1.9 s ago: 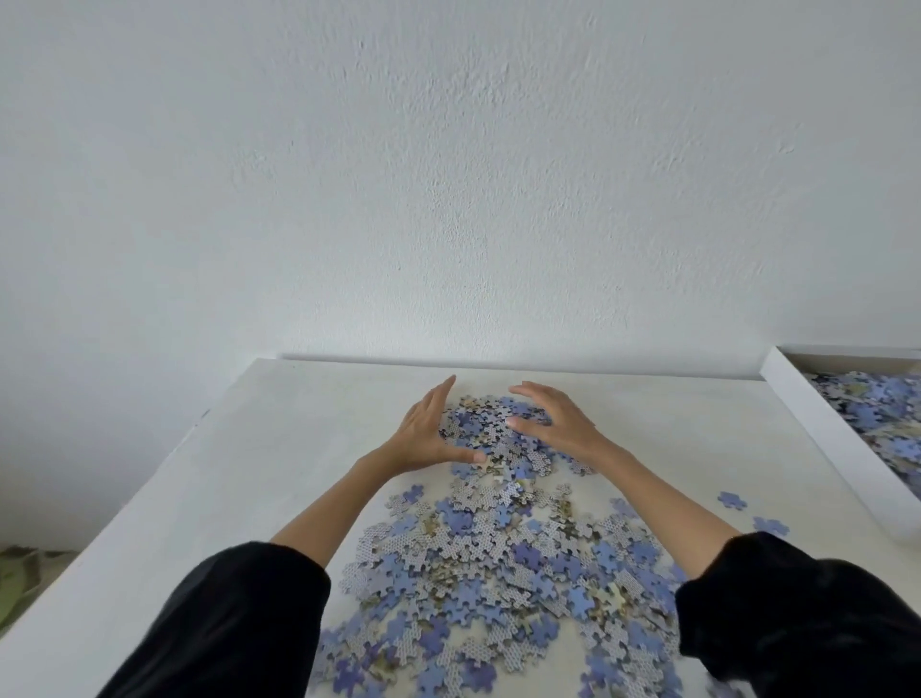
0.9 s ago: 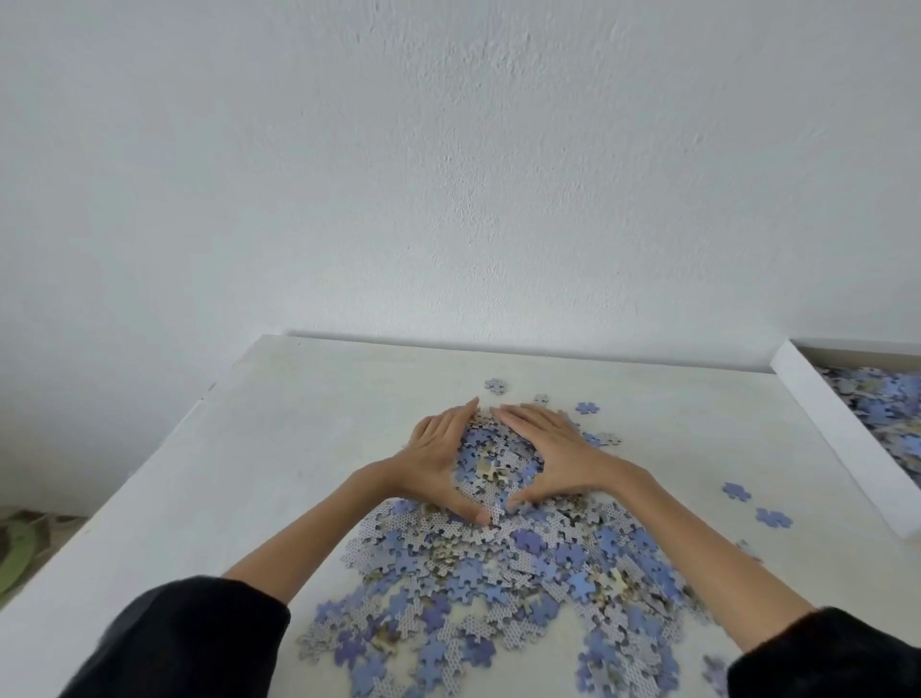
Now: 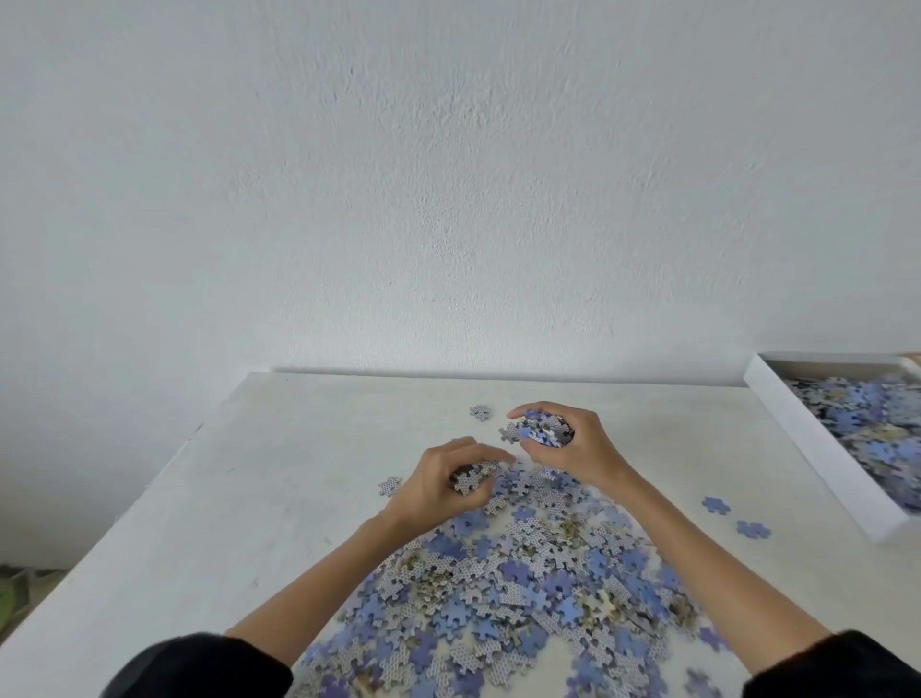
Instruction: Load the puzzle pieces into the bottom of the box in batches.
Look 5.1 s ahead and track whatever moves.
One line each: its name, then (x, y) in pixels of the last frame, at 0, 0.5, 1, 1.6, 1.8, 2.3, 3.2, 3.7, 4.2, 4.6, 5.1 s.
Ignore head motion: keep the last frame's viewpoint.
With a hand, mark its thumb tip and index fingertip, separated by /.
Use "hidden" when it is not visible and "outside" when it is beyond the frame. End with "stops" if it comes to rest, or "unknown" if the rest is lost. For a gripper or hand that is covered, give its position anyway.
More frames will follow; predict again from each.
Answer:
handful of puzzle pieces: (472, 478) (572, 458) (800, 438) outside outside outside hidden hidden hidden hidden hidden
handful of puzzle pieces: (541, 427) (658, 412) (863, 385) outside outside (876, 396) hidden hidden hidden hidden hidden
left hand: (495, 475)/(515, 454) (602, 459)/(615, 440) (820, 443)/(845, 429) outside outside outside (880, 406)/(878, 381) (891, 413)/(880, 381) (895, 422)/(861, 396) (910, 443)/(876, 410) outside
right hand: (521, 443)/(510, 419) (630, 425)/(621, 409) (826, 397)/(820, 379) outside (901, 382)/(896, 361) (896, 389)/(868, 385) outside/(901, 377) (900, 393)/(873, 370) (918, 410)/(891, 384) outside/(917, 415) outside

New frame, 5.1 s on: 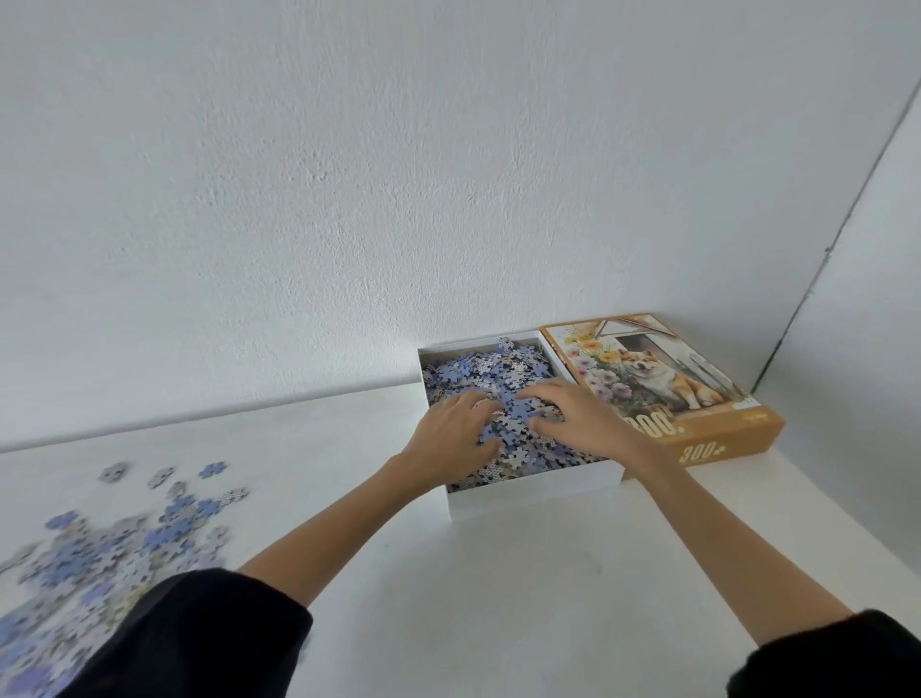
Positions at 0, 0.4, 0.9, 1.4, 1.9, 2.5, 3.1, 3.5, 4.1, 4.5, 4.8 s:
pile of loose puzzle pieces: (108, 568) (108, 568) (108, 568) (94, 668) (107, 692) stops
handful of puzzle pieces: hidden hidden hidden outside outside outside outside (48, 598) (380, 449) (511, 403) (510, 416)
handful of puzzle pieces: hidden hidden hidden (31, 690) (67, 647) (82, 587) (84, 561) (163, 497) (454, 368) (518, 345) (524, 363)
left hand: (502, 431)/(503, 394) (393, 427)/(396, 388) (15, 595)/(62, 535) outside outside/(12, 656) outside outside/(7, 614) (103, 601)/(100, 548) (419, 463)/(420, 424) (530, 418)/(532, 390) (536, 410)/(529, 402)
right hand: (525, 418)/(514, 394) (437, 389)/(427, 358) (102, 537)/(93, 497) outside/(70, 590) outside/(90, 597) (73, 631)/(56, 564) (67, 602)/(41, 543) (151, 522)/(114, 479) (429, 386)/(421, 353) (497, 366)/(491, 339) (502, 370)/(502, 346)

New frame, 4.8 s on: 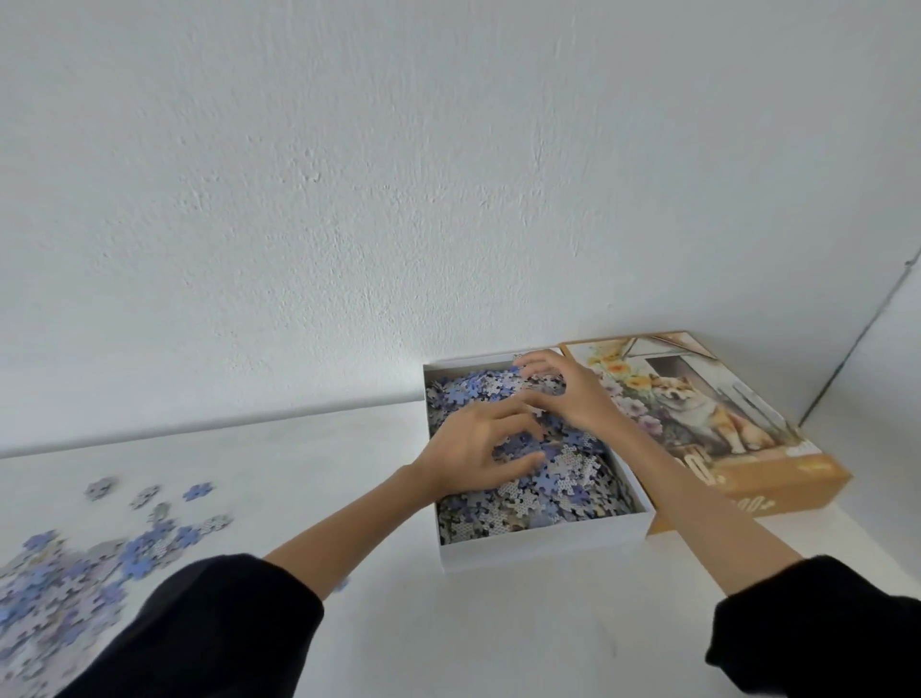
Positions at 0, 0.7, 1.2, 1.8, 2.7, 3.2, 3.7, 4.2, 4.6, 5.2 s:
pile of loose puzzle pieces: (72, 590) (72, 590) (72, 590) outside outside outside outside outside outside outside
left hand: (549, 450)/(541, 437) (396, 486)/(411, 477) (40, 611)/(78, 592) outside/(0, 533) outside/(84, 530) outside outside outside outside outside
right hand: (513, 397)/(515, 368) (396, 413)/(389, 387) (121, 528)/(108, 502) (89, 575)/(104, 525) (90, 563)/(102, 520) (224, 547)/(228, 513) (195, 616)/(224, 564) outside outside outside/(116, 597)

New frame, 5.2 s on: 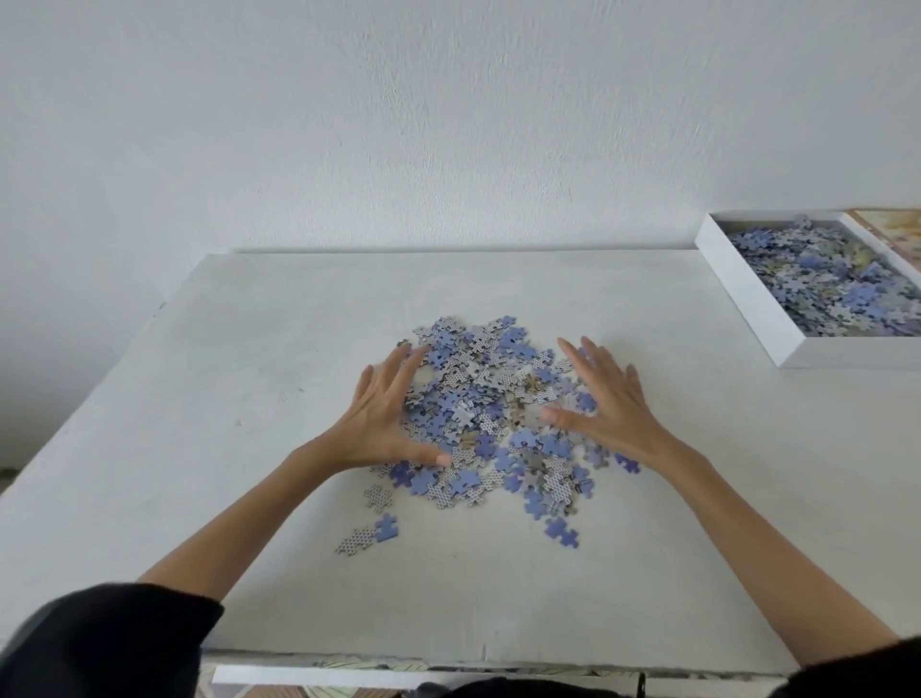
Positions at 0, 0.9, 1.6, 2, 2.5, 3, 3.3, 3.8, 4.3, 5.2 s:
pile of loose puzzle pieces: (482, 410) (497, 427) (497, 427) (497, 427) (497, 427) (497, 427) (497, 427) (497, 427) (497, 427) (483, 430)
handful of puzzle pieces: (439, 414) (456, 406) (484, 378) (585, 345) (789, 299) (860, 274) (850, 285) hidden hidden hidden
handful of puzzle pieces: (544, 400) (524, 382) (568, 323) (657, 272) (854, 214) (861, 204) (828, 230) hidden hidden hidden
left hand: (455, 454)/(431, 338) (472, 421)/(480, 392) (510, 382)/(521, 366) (616, 348)/(630, 334) (819, 307)/(838, 291) (885, 286)/(897, 268) (884, 291)/(880, 278) (884, 277)/(883, 270) (781, 299)/(790, 291) (422, 300)/(426, 287)
right hand: (546, 416)/(559, 333) (507, 403)/(507, 366) (542, 338)/(531, 329) (627, 290)/(623, 281) (817, 229)/(819, 220) (833, 217)/(829, 211) (803, 232)/(800, 227) (820, 209)/(798, 218) (729, 226)/(719, 223) (487, 311)/(471, 294)

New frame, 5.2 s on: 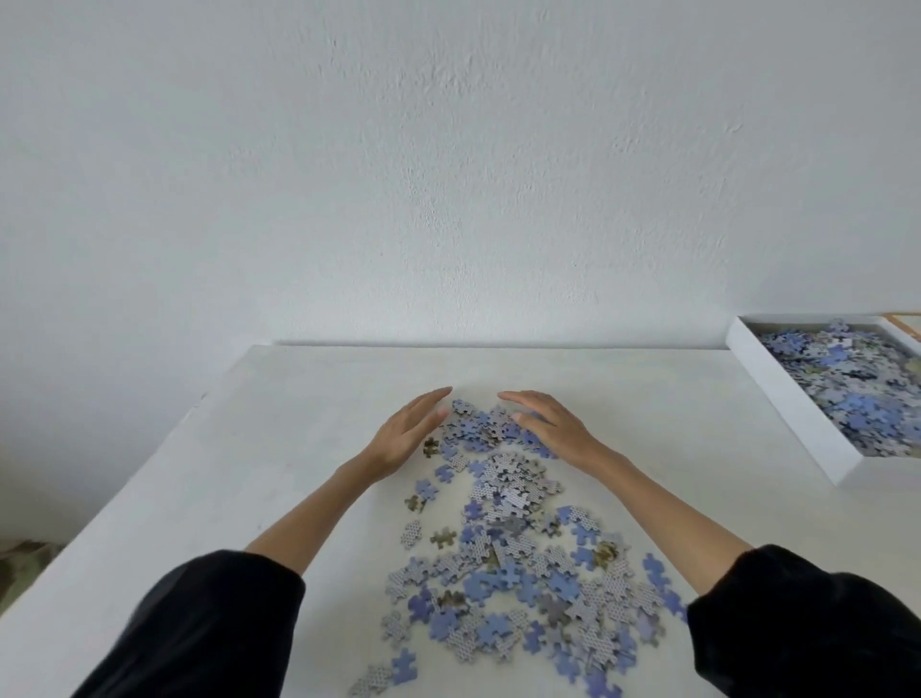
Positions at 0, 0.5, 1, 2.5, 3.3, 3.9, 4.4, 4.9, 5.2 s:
pile of loose puzzle pieces: (511, 547) (517, 551) (514, 564) (503, 518) (496, 497) stops
handful of puzzle pieces: hidden hidden hidden (474, 557) (469, 548) (485, 516) (583, 448) (792, 396) (890, 376)
handful of puzzle pieces: hidden hidden hidden (542, 549) (568, 509) (587, 475) (688, 405) (891, 326) (908, 320)
left hand: (450, 406)/(454, 387) (457, 444)/(475, 425) (449, 570)/(457, 459) (504, 615)/(493, 507) (496, 569)/(490, 534) (522, 527)/(518, 512) (629, 452)/(630, 443) (844, 399)/(847, 392) outside
right hand: (515, 414)/(499, 395) (528, 458)/(505, 429) (546, 508)/(527, 448) (519, 580)/(512, 515) (540, 512)/(520, 486) (557, 479)/(536, 454) (657, 409)/(635, 387) (850, 334)/(837, 312) (875, 328)/(861, 309)

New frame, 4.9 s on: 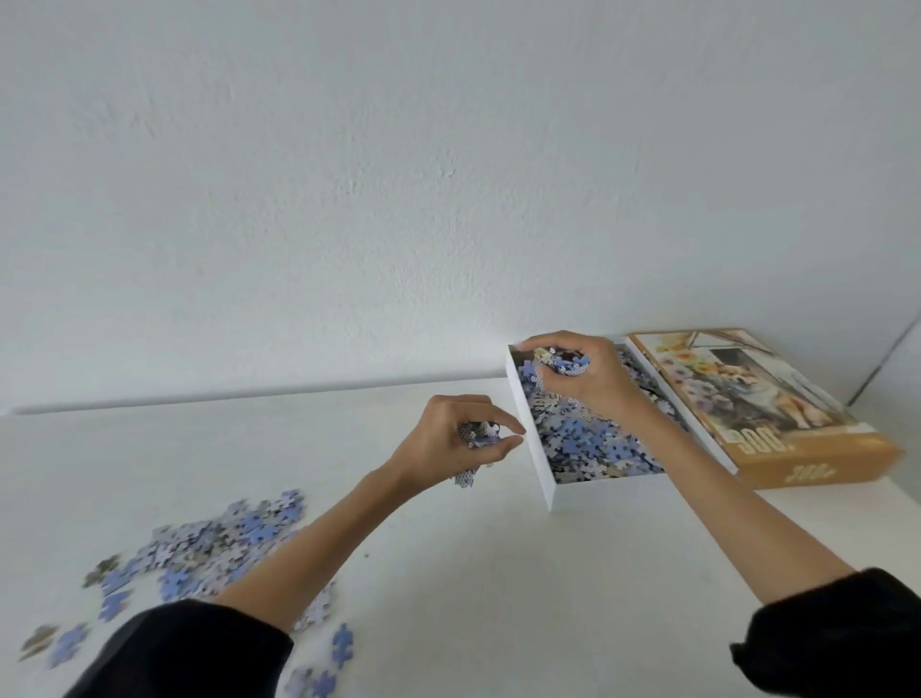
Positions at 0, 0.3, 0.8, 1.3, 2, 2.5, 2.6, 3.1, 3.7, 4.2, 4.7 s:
pile of loose puzzle pieces: (209, 568) (209, 568) (209, 568) (209, 568) (209, 568) (209, 568) (209, 568) (209, 568) (209, 568) (209, 568) (232, 607)
handful of puzzle pieces: (481, 436) (582, 403) (604, 413) hidden hidden hidden hidden hidden hidden hidden hidden
handful of puzzle pieces: (561, 361) (605, 348) (616, 361) hidden hidden hidden hidden hidden hidden hidden hidden
left hand: (516, 436)/(519, 429) (616, 404)/(615, 400) (634, 416)/(629, 402) (612, 402)/(593, 377) (608, 399)/(585, 374) (588, 349)/(571, 338) (591, 370)/(569, 352) (582, 376)/(568, 352) (522, 370)/(522, 358) (368, 422)/(377, 403) (141, 560)/(179, 498)
right hand: (536, 370)/(520, 350) (584, 356)/(569, 340) (594, 358)/(584, 356) (603, 364)/(591, 355) (611, 360)/(599, 347) (600, 361)/(590, 348) (591, 373)/(581, 360) (607, 366)/(597, 353) (568, 363)/(555, 344) (414, 432)/(398, 410) (258, 560)/(291, 492)

